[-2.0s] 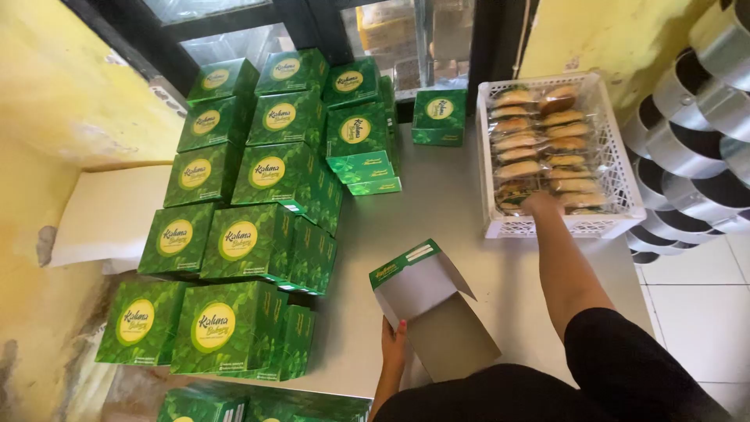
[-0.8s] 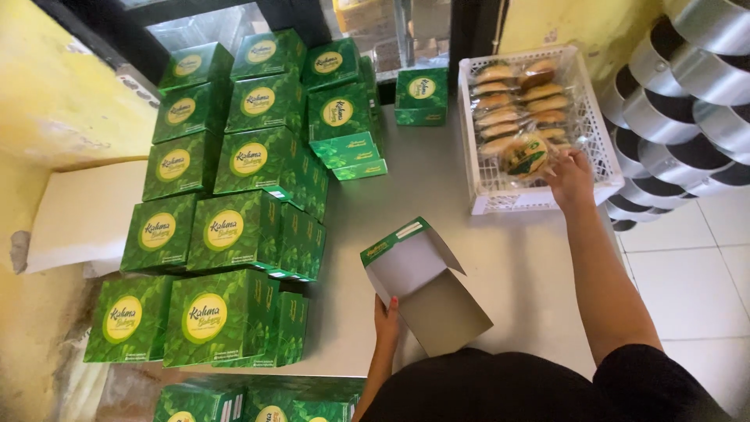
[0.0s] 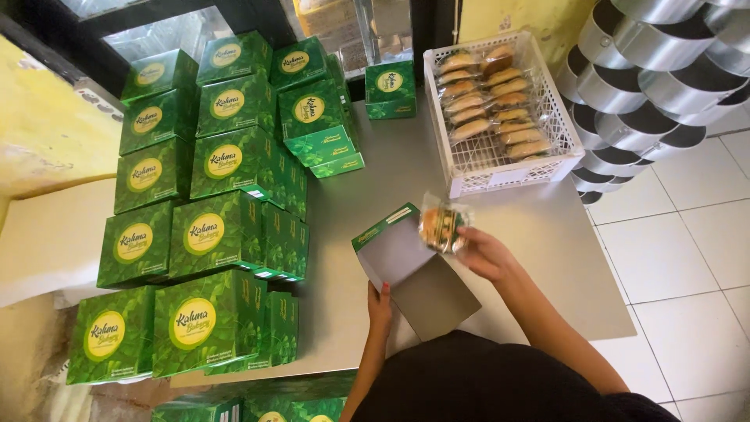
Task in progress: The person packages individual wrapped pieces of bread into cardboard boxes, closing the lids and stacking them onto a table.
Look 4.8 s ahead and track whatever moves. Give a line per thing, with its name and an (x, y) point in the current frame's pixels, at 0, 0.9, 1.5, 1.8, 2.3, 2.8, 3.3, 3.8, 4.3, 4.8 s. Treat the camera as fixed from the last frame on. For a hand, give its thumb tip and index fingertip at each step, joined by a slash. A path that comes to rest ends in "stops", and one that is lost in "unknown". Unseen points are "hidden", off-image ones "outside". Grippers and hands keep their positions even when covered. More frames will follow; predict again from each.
green cardboard bakery box: (417, 275) (422, 283) (416, 267) (414, 265) (414, 265) (414, 266) (415, 267) (422, 282) (425, 290) (426, 292)
wrapped round bread: (443, 227) (433, 265) (434, 267) (422, 277) (421, 283) (419, 285) (420, 287) (420, 287) hidden hidden
left hand: (385, 282)/(379, 272) (387, 282)/(385, 272) (382, 262)/(381, 253) (381, 261)/(379, 253) (383, 261)/(377, 253) (383, 263)/(382, 255) (384, 263)/(377, 255) (388, 290)/(378, 268) (388, 296)/(376, 268) (390, 285)/(379, 272)
right hand: (463, 226)/(447, 220) (451, 266)/(445, 247) (463, 246)/(452, 252) (447, 254)/(435, 259) (439, 260)/(431, 268) (430, 270)/(437, 269) (439, 246)/(449, 229) (456, 258)/(455, 248) (457, 272)/(450, 258) (452, 259)/(450, 250)

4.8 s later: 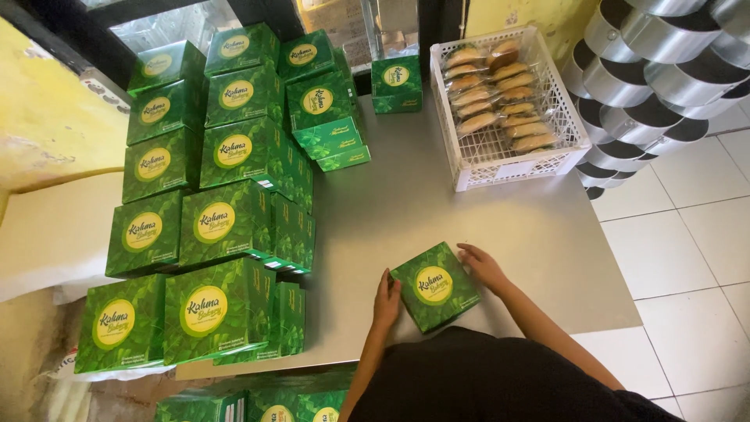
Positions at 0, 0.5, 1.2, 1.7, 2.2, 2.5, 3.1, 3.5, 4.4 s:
green cardboard bakery box: (435, 287) (431, 286) (429, 285) (422, 283) (420, 279) (425, 280) (402, 307) (383, 339) (343, 405)
left hand: (399, 281)/(387, 268) (424, 293)/(381, 264) (448, 298)/(433, 270) (414, 287)/(384, 280) (411, 280)/(394, 276) (414, 284)/(399, 299) (383, 335)/(376, 332) (371, 386)/(362, 373) outside
right hand: (462, 255)/(458, 246) (442, 267)/(450, 240) (442, 267)/(450, 240) (446, 269)/(450, 247) (461, 285)/(459, 271) (463, 288)/(464, 274) (434, 312)/(433, 299) (406, 343)/(405, 326) (370, 388)/(361, 374)

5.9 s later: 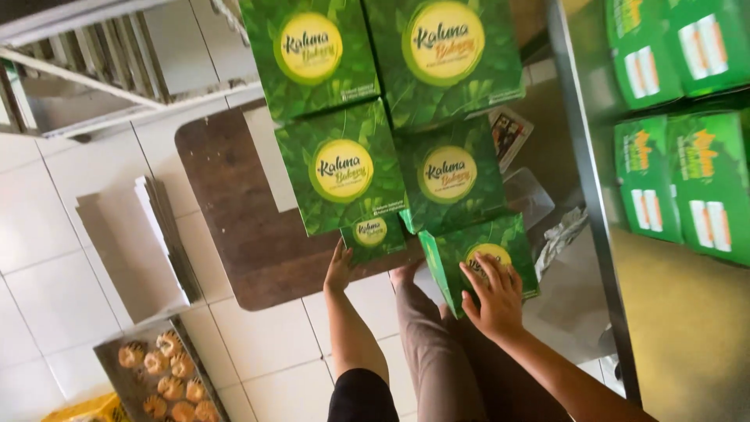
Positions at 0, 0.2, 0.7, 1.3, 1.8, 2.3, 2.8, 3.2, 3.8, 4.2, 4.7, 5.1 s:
left hand: (348, 252)/(343, 239) (351, 253)/(346, 241) (363, 255)/(337, 260) (399, 273)/(381, 264) (654, 257)/(663, 245) (607, 315)/(635, 293) (610, 299)/(630, 279) (662, 329)/(687, 311) outside outside outside (719, 421)/outside
right hand: (466, 292)/(464, 261) (468, 297)/(466, 267) (470, 298)/(469, 267) (546, 318)/(549, 298) (624, 412)/(645, 407) outside outside outside outside outside outside outside

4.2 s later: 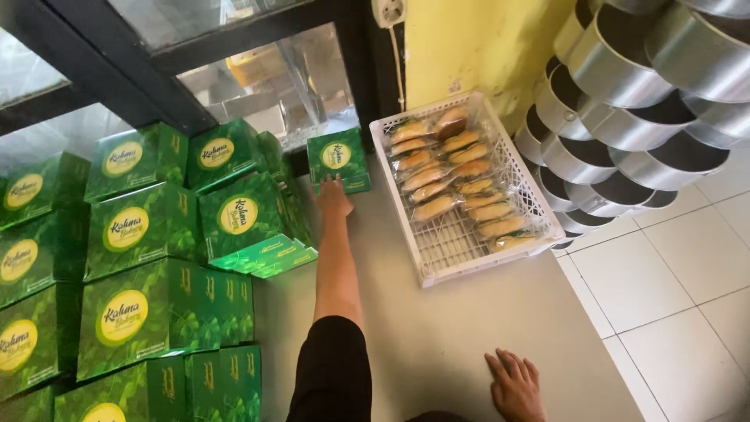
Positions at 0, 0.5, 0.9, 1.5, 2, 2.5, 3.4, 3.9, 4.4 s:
green cardboard bakery box: (337, 161) (348, 217) (398, 348) outside outside outside outside outside outside
left hand: (347, 204)/(336, 174) (376, 258)/(360, 228) (441, 394)/(421, 355) (433, 408)/(420, 378) (426, 409)/(411, 380) (416, 406)/(396, 409) (400, 400)/(385, 403) (400, 400)/(385, 402) (389, 403)/(386, 400)
right hand: (497, 379)/(488, 350) (491, 373)/(484, 343) (489, 369)/(483, 343) (492, 366)/(485, 348) (476, 394)/(469, 376) (479, 386)/(475, 374) (473, 398)/(469, 386) (473, 397)/(465, 395) (477, 398)/(469, 395)

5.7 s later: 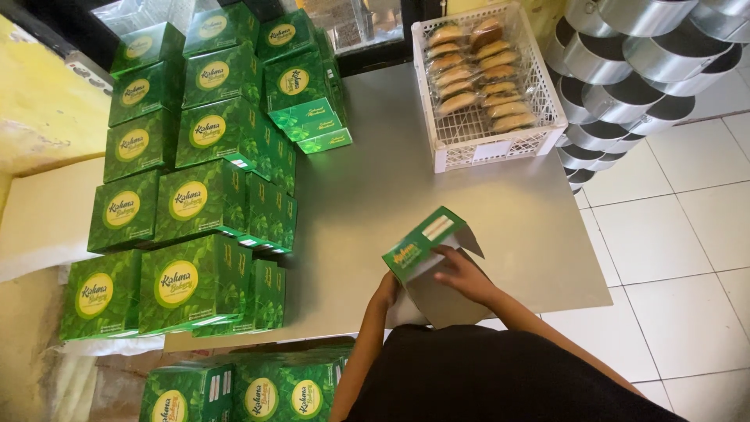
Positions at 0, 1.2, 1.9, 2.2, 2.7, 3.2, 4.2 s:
green cardboard bakery box: (437, 270) (425, 252) (392, 225) (390, 225) (392, 225) (391, 225) (385, 230)
wrapped round bread: (457, 103) (457, 103) (457, 103) (457, 103) (457, 103) (454, 107) (455, 145)
left hand: (400, 260)/(413, 261) (402, 265)/(402, 275) (366, 238)/(367, 249) (366, 240)/(366, 249) (367, 239)/(367, 250) (366, 239)/(366, 249) (363, 243)/(365, 249)
right hand: (438, 271)/(437, 243) (434, 273)/(421, 250) (434, 227)/(428, 212) (451, 160)/(448, 146) (441, 133)/(440, 130) (444, 134)/(440, 125) (460, 153)/(463, 153)

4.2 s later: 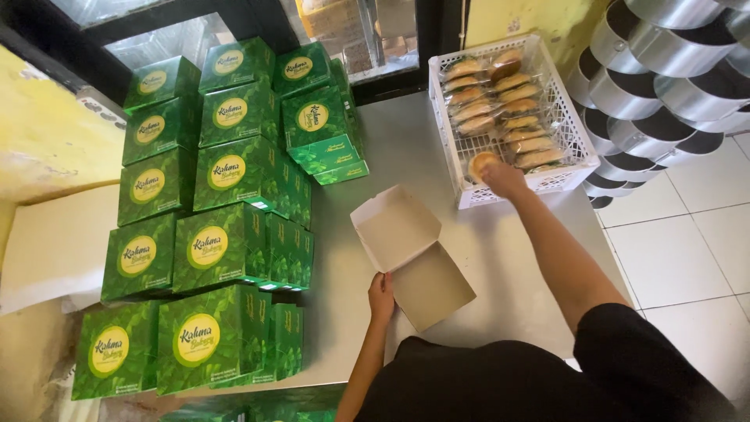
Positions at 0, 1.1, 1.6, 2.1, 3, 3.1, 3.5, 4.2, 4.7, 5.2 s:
green cardboard bakery box: (411, 257) (415, 259) (415, 261) (415, 259) (424, 262) (429, 263) (438, 267) stops
wrapped round bread: (483, 166) (485, 149) (509, 180) (519, 264) (524, 236) (524, 233) (496, 247) (446, 301) stops
left hand: (388, 271)/(390, 277) (393, 276)/(392, 286) (393, 278)/(392, 289) (393, 277)/(393, 288) (401, 276)/(401, 282) (404, 276)/(406, 282) (411, 275)/(411, 280) (409, 276)/(411, 278) (410, 276)/(410, 283) (411, 276)/(411, 285)
right hand: (486, 174)/(488, 173) (494, 157)/(490, 151) (531, 168)/(528, 163) (534, 250)/(537, 239) (547, 220)/(539, 211) (548, 213)/(535, 208) (522, 221)/(510, 223) (464, 275)/(455, 280) (460, 279)/(453, 286) (458, 283)/(456, 286)

